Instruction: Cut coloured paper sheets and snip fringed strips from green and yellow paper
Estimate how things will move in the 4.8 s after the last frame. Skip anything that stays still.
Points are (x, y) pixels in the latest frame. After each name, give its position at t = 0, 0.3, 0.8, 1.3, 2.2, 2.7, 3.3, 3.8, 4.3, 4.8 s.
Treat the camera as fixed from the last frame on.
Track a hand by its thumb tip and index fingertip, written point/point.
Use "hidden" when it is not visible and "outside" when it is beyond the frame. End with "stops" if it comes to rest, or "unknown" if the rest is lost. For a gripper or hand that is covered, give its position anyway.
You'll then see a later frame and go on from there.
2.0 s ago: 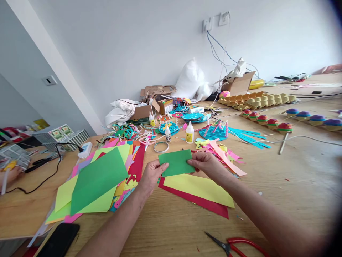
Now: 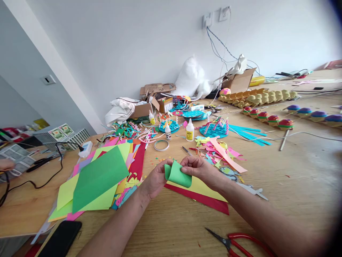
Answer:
small green paper piece: (178, 175) (178, 174) (179, 169) (180, 167) (178, 168) (178, 171) (179, 175) (176, 168) (174, 167) (179, 176)
left hand: (178, 172)/(178, 168) (178, 171)/(175, 166) (179, 169)/(180, 163) (176, 166)/(179, 161) (173, 163)/(173, 162) (175, 165)/(177, 165) (177, 169)/(182, 167) (171, 163)/(175, 162) (168, 160)/(172, 160) (176, 168)/(181, 169)
right hand: (181, 170)/(182, 170) (179, 169)/(182, 171) (182, 166)/(181, 167) (183, 163)/(184, 158) (182, 163)/(185, 167) (180, 166)/(184, 170) (180, 169)/(182, 171) (176, 170)/(182, 174) (179, 170)/(184, 175) (180, 167)/(183, 171)

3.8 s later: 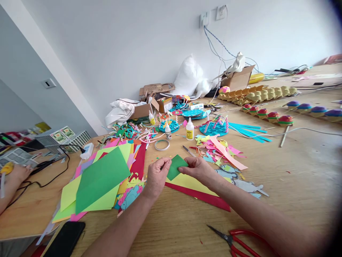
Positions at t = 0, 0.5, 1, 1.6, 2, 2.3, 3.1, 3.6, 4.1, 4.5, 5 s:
small green paper piece: (176, 167) (174, 166) (180, 174) (182, 162) (177, 167) (179, 163) (180, 166) (182, 169) (180, 166) (180, 161) (183, 164)
left hand: (171, 162)/(175, 161) (168, 159)/(173, 158) (177, 166)/(182, 168) (179, 166)/(179, 159) (189, 173)/(186, 165) (183, 171)/(181, 170) (180, 167)/(181, 165) (174, 163)/(174, 171) (172, 159)/(167, 170) (170, 157)/(171, 159) (184, 171)/(181, 178)
right hand: (177, 169)/(182, 172) (179, 169)/(185, 173) (180, 166)/(183, 169) (189, 155)/(190, 160) (185, 159)/(186, 165) (187, 158)/(188, 163) (184, 159)/(186, 163) (184, 157)/(187, 163) (185, 155)/(187, 161) (185, 167)/(191, 173) (191, 171)/(197, 175)

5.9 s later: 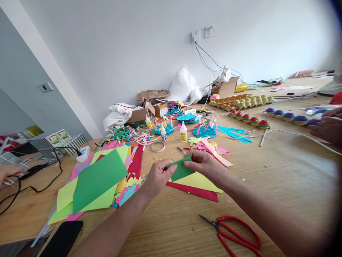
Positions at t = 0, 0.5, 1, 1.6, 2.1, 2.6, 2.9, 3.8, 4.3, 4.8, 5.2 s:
small green paper piece: (182, 168) (181, 166) (181, 161) (178, 166) (191, 179) (177, 176) (169, 172) (176, 171) (176, 166) (176, 181) (177, 180)
red-handled scissors: (227, 229) (227, 229) (227, 229) (227, 229) (227, 229) (227, 229) (227, 229) (216, 171) (204, 163) (198, 173) (196, 175)
left hand: (177, 166)/(175, 174) (174, 161)/(167, 171) (175, 161)/(174, 163) (184, 174)/(181, 179) (190, 190)/(190, 192) (180, 185)/(179, 183) (174, 179)/(173, 183) (180, 179)/(172, 189) (185, 177)/(182, 179) (176, 175)/(177, 172) (184, 181)/(184, 182)
right hand: (183, 164)/(185, 166) (183, 171)/(187, 175) (185, 168)/(191, 173) (208, 184)/(207, 182) (194, 189)/(192, 194) (182, 187)/(183, 193) (204, 183)/(209, 191) (202, 181)/(206, 180) (187, 168)/(195, 167) (189, 181)/(194, 178) (186, 185)/(193, 180)

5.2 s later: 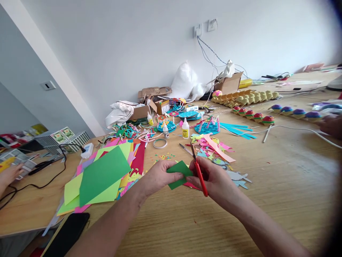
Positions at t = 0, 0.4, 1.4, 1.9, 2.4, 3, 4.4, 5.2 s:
small green paper piece: (180, 174) (176, 169) (179, 175) (179, 177) (178, 178) (181, 183) (184, 189) (185, 190)
red-handled scissors: (198, 170) (216, 205) (211, 205) (212, 205) (210, 204) (210, 206) stops
left hand: (187, 176)/(187, 177) (182, 169)/(184, 166) (185, 175)/(187, 173) (186, 176)/(188, 174) (184, 177)/(187, 174) (187, 177)/(190, 178) (191, 184)/(194, 185) (189, 181)/(191, 187)
right hand: (189, 180)/(196, 175) (203, 200)/(212, 210) (198, 196)/(210, 209) (198, 193)/(207, 209) (198, 193)/(206, 210) (197, 197)/(206, 212) stops

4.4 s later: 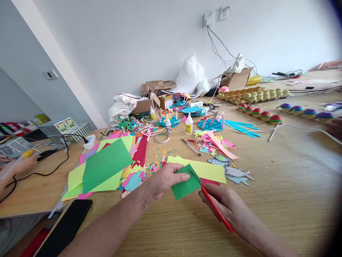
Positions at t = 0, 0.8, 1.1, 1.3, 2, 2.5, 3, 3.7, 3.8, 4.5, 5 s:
small green paper piece: (186, 182) (187, 183) (187, 185) (187, 184) (189, 190) (190, 197) (185, 191) (186, 183) (184, 179) (180, 175) (182, 177)
red-handled scissors: (209, 200) (210, 201) (212, 202) (213, 201) (214, 209) (215, 215) (220, 194) (209, 179) (210, 186) (213, 206) (212, 207)
left hand: (194, 177)/(196, 178) (192, 175)/(193, 180) (192, 176)/(194, 180) (192, 175)/(193, 179) (194, 182)/(195, 187) (195, 189)/(198, 193) (191, 180)/(188, 187) (195, 188)/(196, 183) (193, 183)/(192, 180) (188, 178)/(188, 175) (190, 180)/(191, 177)
right hand: (199, 190)/(210, 206) (198, 190)/(208, 206) (200, 193)/(208, 209) (202, 193)/(207, 211) (200, 196)/(208, 214) (201, 206)/(213, 224) (207, 192)/(211, 200) (195, 183)/(201, 182) (198, 186)/(204, 190) (201, 196)/(211, 211) (202, 196)/(212, 211)

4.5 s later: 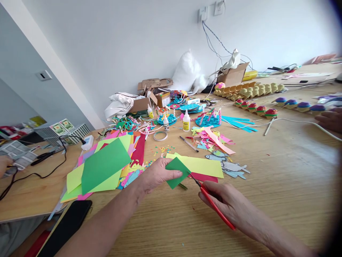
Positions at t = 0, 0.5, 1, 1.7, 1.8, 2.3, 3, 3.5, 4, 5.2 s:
small green paper piece: (177, 172) (180, 174) (180, 175) (181, 179) (182, 180) (182, 180) (185, 184) stops
red-handled scissors: (210, 201) (210, 201) (211, 203) (211, 202) (211, 203) (209, 203) (208, 201) (208, 202) (209, 202) (207, 178)
left hand: (185, 174)/(186, 171) (187, 177)/(189, 173) (188, 179)/(189, 172) (188, 175)/(190, 174) (189, 176)/(192, 175) (189, 176)/(191, 176) (192, 180)/(195, 179) (191, 179)/(194, 180) (191, 177)/(195, 183) (188, 175)/(186, 183)
right hand: (199, 192)/(209, 206) (200, 191)/(209, 205) (200, 192)/(206, 207) (199, 193)/(208, 207) (198, 192)/(205, 207) (198, 191)/(204, 207) (197, 191)/(197, 203) (197, 190)/(204, 207) (195, 193)/(199, 206) (193, 186)/(198, 180)

